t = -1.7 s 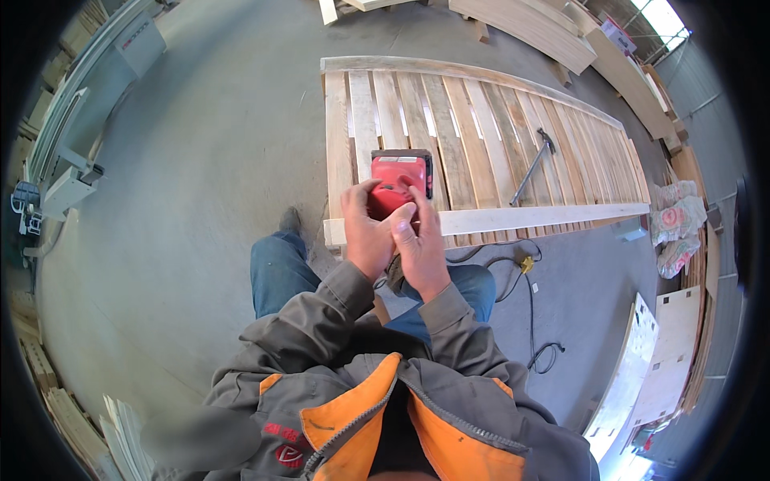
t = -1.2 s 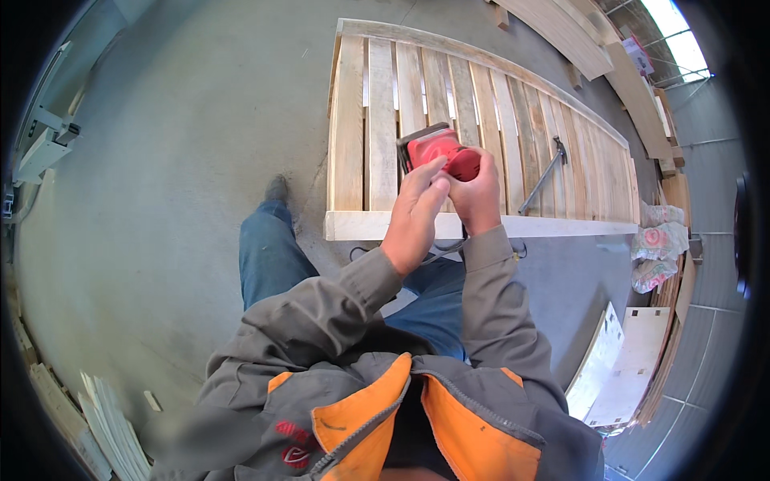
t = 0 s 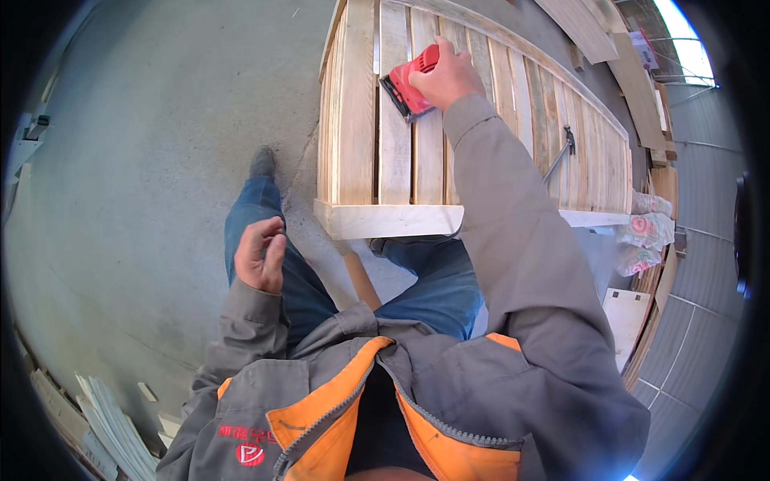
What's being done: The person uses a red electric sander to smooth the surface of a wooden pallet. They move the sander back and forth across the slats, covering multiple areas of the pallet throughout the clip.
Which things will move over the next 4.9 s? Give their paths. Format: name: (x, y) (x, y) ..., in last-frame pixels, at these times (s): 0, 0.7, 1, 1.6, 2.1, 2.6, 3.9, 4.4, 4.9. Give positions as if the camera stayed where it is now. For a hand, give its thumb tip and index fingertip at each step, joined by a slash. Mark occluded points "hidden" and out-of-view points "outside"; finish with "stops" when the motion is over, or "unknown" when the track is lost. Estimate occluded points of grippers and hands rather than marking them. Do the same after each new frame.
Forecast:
red electric sander: (410, 83) (419, 157) (417, 117) (418, 166) (413, 151) (418, 133) (409, 118) (417, 165) (412, 99)
left hand: (278, 238)/(278, 221) (254, 225)/(244, 210) (259, 218)/(249, 202) (255, 220)/(246, 205) (251, 216)/(245, 203) (253, 216)/(246, 204) (260, 212)/(244, 199) stops
right hand: (415, 74)/(443, 48) (422, 151)/(454, 128) (420, 109)/(451, 83) (425, 160)/(454, 130) (422, 143)/(441, 115) (427, 122)/(444, 100) (416, 103)/(438, 81) (424, 154)/(442, 129) (418, 83)/(438, 63)

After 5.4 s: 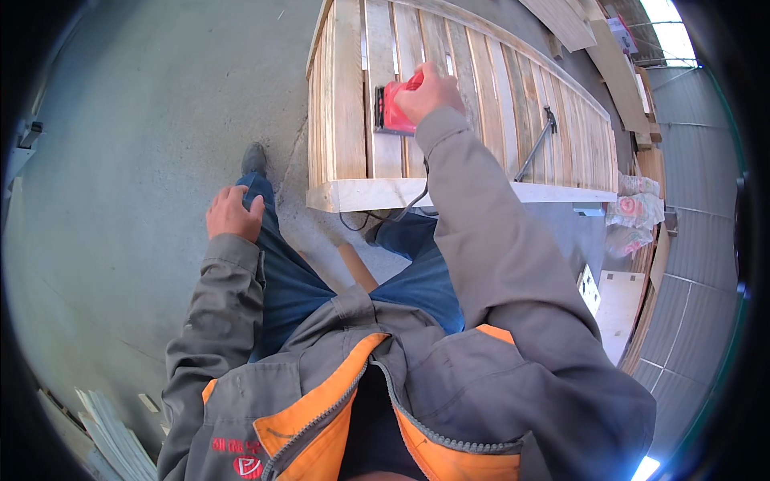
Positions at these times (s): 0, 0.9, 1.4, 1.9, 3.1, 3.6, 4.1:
red electric sander: (398, 106) (389, 107) (393, 149) (397, 111) (403, 94) (405, 62) (400, 58)
right hand: (403, 91)/(421, 75) (395, 94)/(408, 75) (401, 144)/(419, 118) (405, 95)/(420, 79) (408, 79)/(423, 63) (410, 44)/(421, 34) (401, 40)/(418, 33)

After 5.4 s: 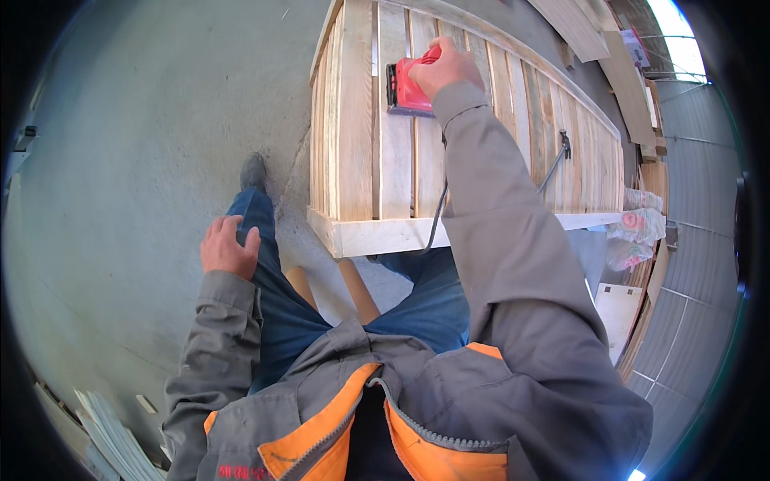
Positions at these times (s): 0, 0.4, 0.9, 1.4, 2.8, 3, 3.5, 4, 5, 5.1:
red electric sander: (411, 84) (414, 53) (394, 73) (400, 127) (415, 44) (415, 42) (419, 97) (415, 158) (420, 64) (419, 55)
right hand: (418, 68)/(434, 51) (415, 35)/(431, 26) (399, 53)/(415, 41) (408, 113)/(423, 94) (413, 25)/(431, 14) (409, 22)/(429, 13) (428, 79)/(439, 66) (423, 152)/(439, 126) (423, 43)/(436, 32) (422, 35)/(436, 24)

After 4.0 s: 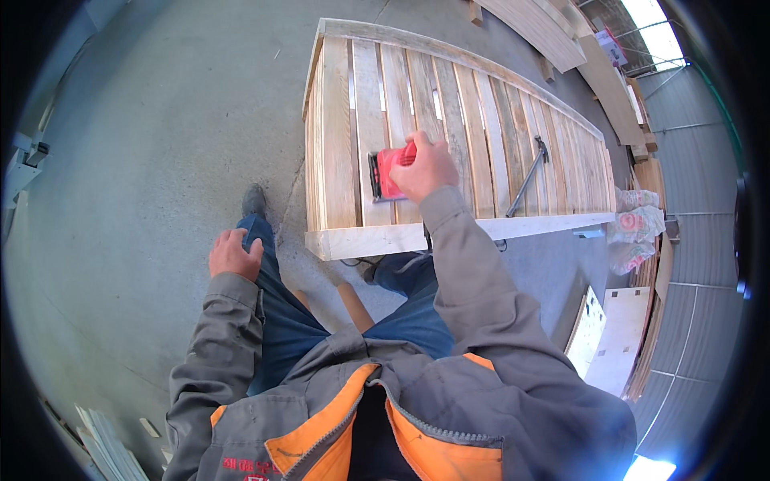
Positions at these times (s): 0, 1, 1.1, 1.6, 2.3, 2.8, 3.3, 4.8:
red electric sander: (392, 172) (393, 90) (392, 83) (387, 65) (378, 93) (378, 60) (379, 67) (396, 91)
right hand: (399, 166)/(411, 142) (393, 72)/(405, 60) (392, 64)/(404, 54) (380, 47)/(399, 37) (380, 77)/(391, 66) (373, 43)/(389, 32) (377, 54)/(391, 39) (397, 76)/(408, 63)

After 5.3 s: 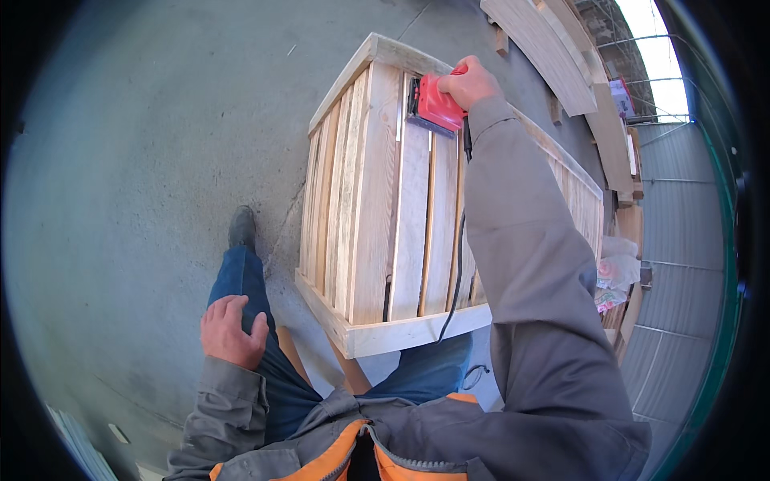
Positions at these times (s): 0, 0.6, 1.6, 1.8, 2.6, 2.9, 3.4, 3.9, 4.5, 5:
red electric sander: (437, 102) (441, 143) (450, 107) (446, 102) (442, 210) (439, 210) (442, 133) (453, 111) (436, 174) (424, 263)
right hand: (441, 84)/(459, 73) (445, 127)/(460, 113) (450, 87)/(469, 80) (446, 82)/(466, 75) (453, 204)/(463, 179) (450, 203)/(462, 179) (446, 115)/(460, 101) (454, 92)/(469, 82) (447, 161)/(457, 142) (438, 260)/(451, 233)

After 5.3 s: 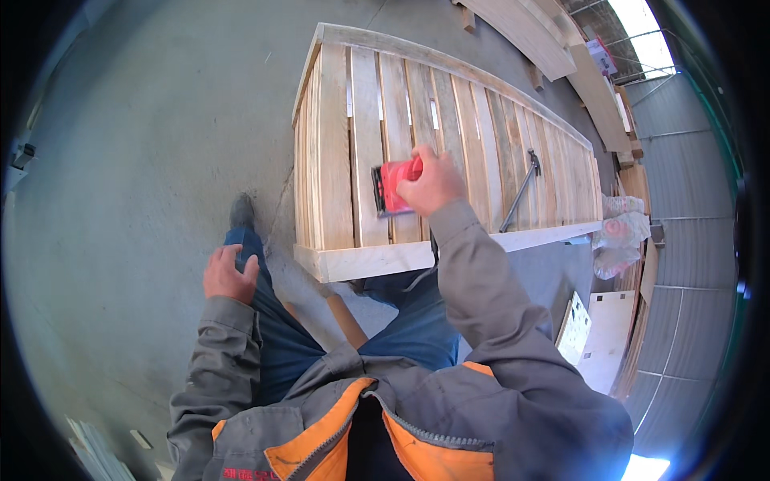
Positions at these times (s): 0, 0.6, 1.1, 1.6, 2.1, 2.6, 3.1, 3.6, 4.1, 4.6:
red electric sander: (397, 186) (390, 97) (385, 184) (391, 137) (397, 155) (404, 157) (413, 76) (400, 92) (427, 194) (434, 195)
right hand: (404, 181)/(415, 156) (390, 80)/(404, 70) (394, 180)/(404, 157) (394, 123)/(409, 108) (403, 147)/(416, 129) (412, 151)/(424, 128) (413, 60)/(425, 50) (400, 76)/(412, 65) (433, 188)/(446, 168) (440, 187)/(450, 169)

